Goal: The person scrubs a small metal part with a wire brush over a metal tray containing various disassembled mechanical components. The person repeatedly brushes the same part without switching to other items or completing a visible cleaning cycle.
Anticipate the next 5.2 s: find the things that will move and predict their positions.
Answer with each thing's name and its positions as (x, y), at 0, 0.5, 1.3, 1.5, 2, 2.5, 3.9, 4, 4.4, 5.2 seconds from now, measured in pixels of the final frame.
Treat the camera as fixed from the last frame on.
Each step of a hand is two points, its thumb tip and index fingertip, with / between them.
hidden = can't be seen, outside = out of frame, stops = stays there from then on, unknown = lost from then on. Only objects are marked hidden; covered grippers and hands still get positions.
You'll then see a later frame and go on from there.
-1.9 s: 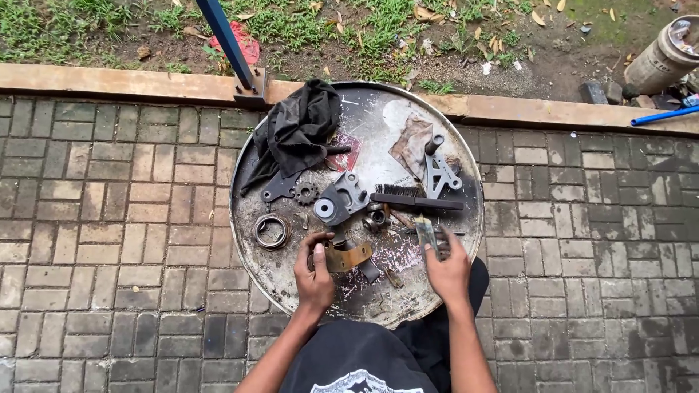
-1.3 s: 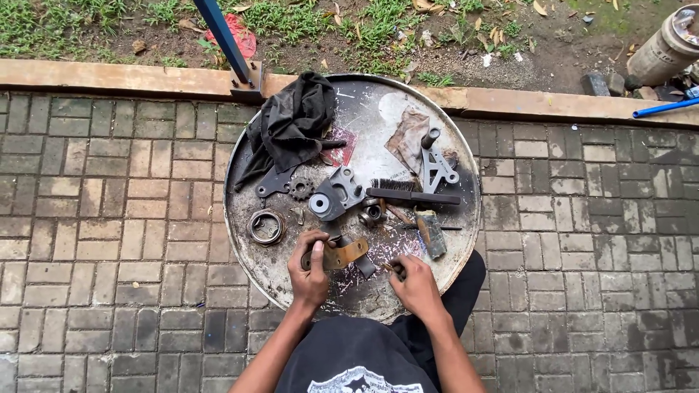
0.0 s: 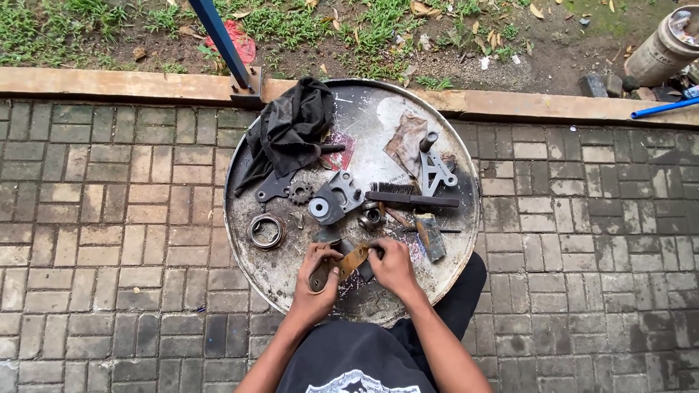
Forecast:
small thin metal scraper: (377, 250) (376, 253) (379, 253) (377, 256) (372, 257) hidden (369, 265) (375, 258) (370, 257) (371, 248)
left hand: (336, 269)/(341, 260) (332, 269)/(335, 262) (329, 264)/(330, 260) stops
right hand: (370, 251)/(367, 249) (368, 255)/(362, 250) (370, 259)/(365, 255) (368, 260)/(363, 255) (369, 259)/(364, 257) (368, 262)/(365, 259) (366, 265)/(361, 262) (371, 258)/(368, 255) (365, 256)/(360, 254) (366, 247)/(361, 245)

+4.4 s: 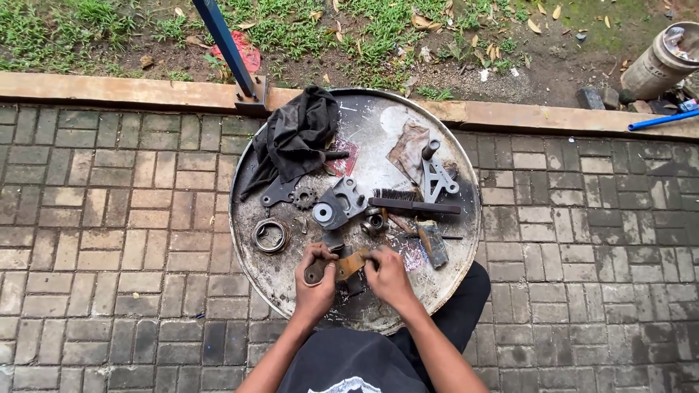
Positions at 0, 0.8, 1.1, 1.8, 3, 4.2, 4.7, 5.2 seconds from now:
right hand: (368, 261)/(362, 259) (369, 252)/(363, 250) (365, 258)/(362, 251) (366, 258)/(362, 250) (357, 271)/(351, 264) (354, 262)/(351, 259) (357, 260)/(353, 255) (368, 249)/(365, 243)

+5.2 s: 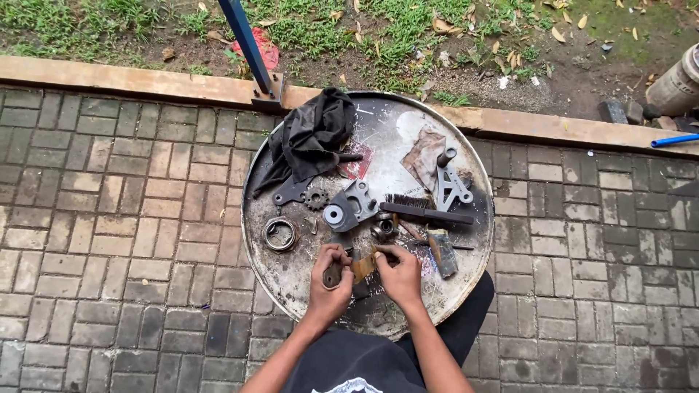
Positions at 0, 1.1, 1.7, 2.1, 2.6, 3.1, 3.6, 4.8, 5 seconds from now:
small thin metal scraper: (388, 257) (381, 273) (373, 266) (375, 261) (378, 269) (374, 266) (378, 271) (380, 264) (375, 272)
right hand: (377, 254)/(374, 248) (372, 273)/(368, 269) (364, 264)/(360, 261) (368, 257)/(363, 253) (367, 267)/(364, 262) (365, 263)/(362, 259) (370, 270)/(365, 266) (372, 265)/(370, 262) (367, 273)/(365, 271)

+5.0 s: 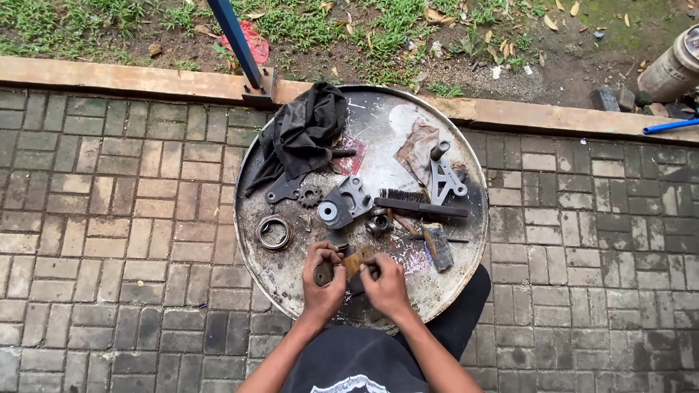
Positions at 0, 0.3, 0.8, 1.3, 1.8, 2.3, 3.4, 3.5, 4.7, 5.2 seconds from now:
small thin metal scraper: (370, 269) (375, 265) (375, 265) (374, 267) (378, 260) (376, 260) (371, 265) (372, 258) (366, 251) (366, 267)
right hand: (362, 270)/(360, 267) (366, 265)/(364, 263) (365, 266)/(363, 265) (366, 266)/(362, 264) (370, 260)/(367, 258) (375, 258)/(369, 256) (363, 259)/(357, 259) (364, 254)/(359, 252) (352, 254)/(351, 250) (354, 270)/(349, 265)

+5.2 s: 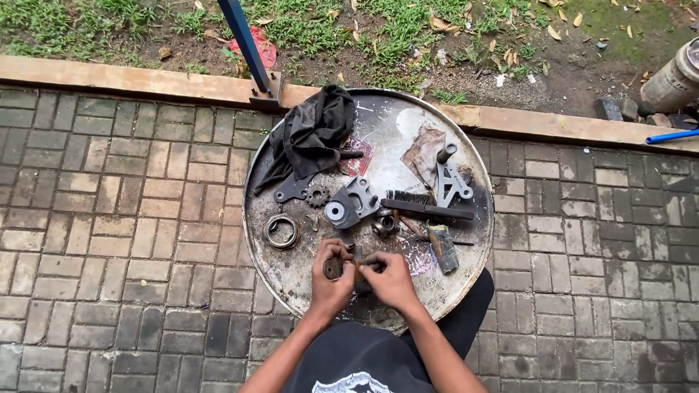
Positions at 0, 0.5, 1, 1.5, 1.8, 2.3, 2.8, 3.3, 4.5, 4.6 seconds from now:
small thin metal scraper: (372, 266) (370, 268) (368, 264) (374, 264) (394, 262) (386, 267) stops
right hand: (361, 269)/(356, 264) (355, 272)/(354, 267) (356, 267)/(356, 262) (361, 268)/(359, 262) (380, 264)/(380, 260) (374, 268)/(372, 265) (375, 271)/(373, 269) (375, 273)/(372, 271) (371, 276)/(368, 272) (376, 274)/(374, 270)

